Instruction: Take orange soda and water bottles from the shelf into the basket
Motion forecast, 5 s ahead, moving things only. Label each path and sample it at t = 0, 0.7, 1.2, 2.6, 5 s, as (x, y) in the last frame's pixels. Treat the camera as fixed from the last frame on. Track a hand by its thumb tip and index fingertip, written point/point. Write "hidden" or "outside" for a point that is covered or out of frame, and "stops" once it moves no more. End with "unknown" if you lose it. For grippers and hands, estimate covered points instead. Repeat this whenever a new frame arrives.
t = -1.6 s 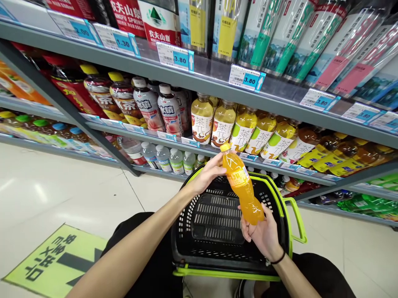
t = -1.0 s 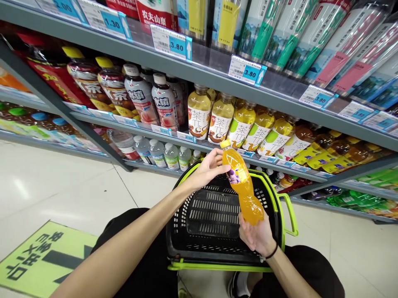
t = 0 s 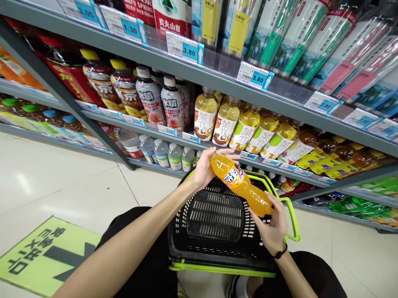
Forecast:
orange soda bottle with yellow cap: (240, 184) (246, 180) (242, 186) (212, 191) (208, 184)
left hand: (216, 146)/(235, 152) (215, 145)/(238, 151) (220, 148)/(240, 154) (210, 191)/(207, 187) (218, 195)/(217, 193)
right hand: (253, 210)/(269, 197) (253, 208)/(266, 192) (260, 208)/(239, 210) (251, 284)/(247, 264) outside

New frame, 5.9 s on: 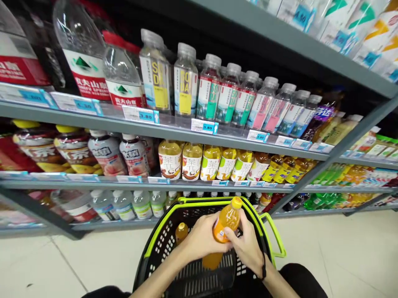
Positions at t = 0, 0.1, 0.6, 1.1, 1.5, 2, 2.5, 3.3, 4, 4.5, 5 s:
orange soda bottle with yellow cap: (223, 231) (222, 227) (216, 222) (213, 231) (200, 232) (203, 230) (204, 231) (203, 232) (204, 229) (205, 227) (209, 225)
left hand: (229, 246)/(231, 227) (227, 241)/(227, 223) (222, 213)/(218, 203) (217, 210)/(216, 197) (203, 207)/(207, 195) (210, 213)/(212, 197) (211, 215)/(211, 199) (209, 208)/(210, 196) (208, 211)/(210, 195) (208, 214)/(212, 197) (214, 222)/(213, 204)
right hand: (224, 230)/(226, 216) (232, 223)/(234, 208) (224, 237)/(211, 239) (219, 254)/(211, 240) (210, 264)/(197, 266) (212, 263)/(203, 255) (212, 264)/(202, 254) (212, 268)/(201, 262) (213, 270)/(205, 266) (208, 272)/(208, 255) (208, 266)/(216, 242)

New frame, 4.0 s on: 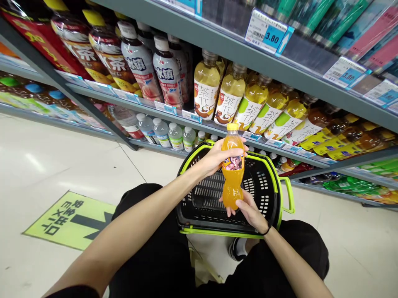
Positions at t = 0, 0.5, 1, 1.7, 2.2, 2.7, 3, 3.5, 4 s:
orange soda bottle with yellow cap: (233, 169) (233, 168) (237, 167) (241, 169) (244, 167) (245, 160) (242, 158) (239, 157) (241, 160)
left hand: (244, 153)/(245, 141) (244, 156)/(247, 143) (251, 165)/(249, 149) (244, 163)/(249, 134) (240, 142)/(239, 132) (237, 137)/(234, 128) (233, 134)/(235, 127) (217, 124)/(233, 121) (221, 132)/(241, 129)
right hand: (235, 201)/(227, 196) (230, 201)/(230, 190) (228, 197)/(237, 183) (250, 191)/(231, 189) (260, 182)/(235, 197) (261, 181)/(237, 186) (260, 181)/(241, 182) (249, 184)/(264, 170) (259, 182)/(274, 176)

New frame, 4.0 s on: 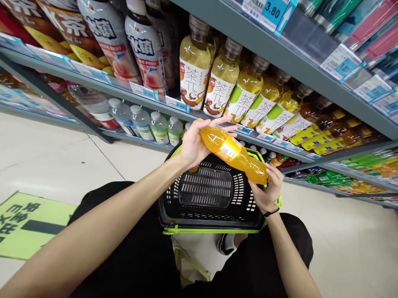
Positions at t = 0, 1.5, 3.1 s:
orange soda bottle with yellow cap: (233, 153) (228, 174) hidden
left hand: (212, 119)/(234, 119) (216, 177)/(220, 165) (205, 164)/(214, 160)
right hand: (250, 177)/(266, 170) (236, 190)/(237, 189) (254, 175)/(259, 175)

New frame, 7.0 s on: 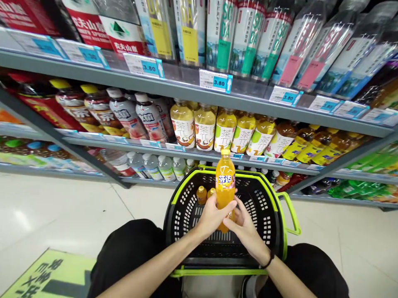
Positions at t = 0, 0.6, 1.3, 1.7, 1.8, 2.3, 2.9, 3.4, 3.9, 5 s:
orange soda bottle with yellow cap: (225, 189) (222, 207) (223, 216) (223, 214) (223, 214) (223, 214) (222, 216) (222, 215) (221, 214) (220, 205)
left hand: (235, 202)/(232, 195) (215, 199)/(217, 173) (213, 206)/(214, 182) (212, 204)/(215, 182) (213, 204)/(215, 182) (212, 205)/(216, 182) (211, 205)/(216, 182) (211, 203)/(218, 179) (211, 201)/(220, 178) (208, 182)/(204, 174)
right hand: (225, 220)/(228, 196) (226, 227)/(224, 219) (232, 231)/(215, 238) (231, 230)/(214, 238) (231, 230)/(214, 238) (231, 231)/(214, 238) (229, 232)/(213, 239) (228, 232)/(213, 238) (226, 232)/(214, 236) (236, 216)/(218, 229)

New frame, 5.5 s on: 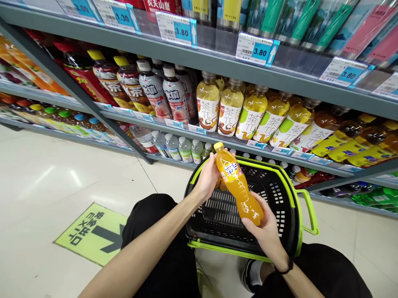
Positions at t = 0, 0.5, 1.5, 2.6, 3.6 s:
orange soda bottle with yellow cap: (238, 185) (237, 187) (237, 184) (244, 188) (254, 195)
left hand: (215, 151)/(229, 150) (206, 148)/(228, 150) (216, 156)/(229, 153) (228, 167)/(233, 159) (252, 196)/(250, 181)
right hand: (242, 217)/(250, 194) (268, 215)/(266, 205) (245, 218)/(250, 208) unknown

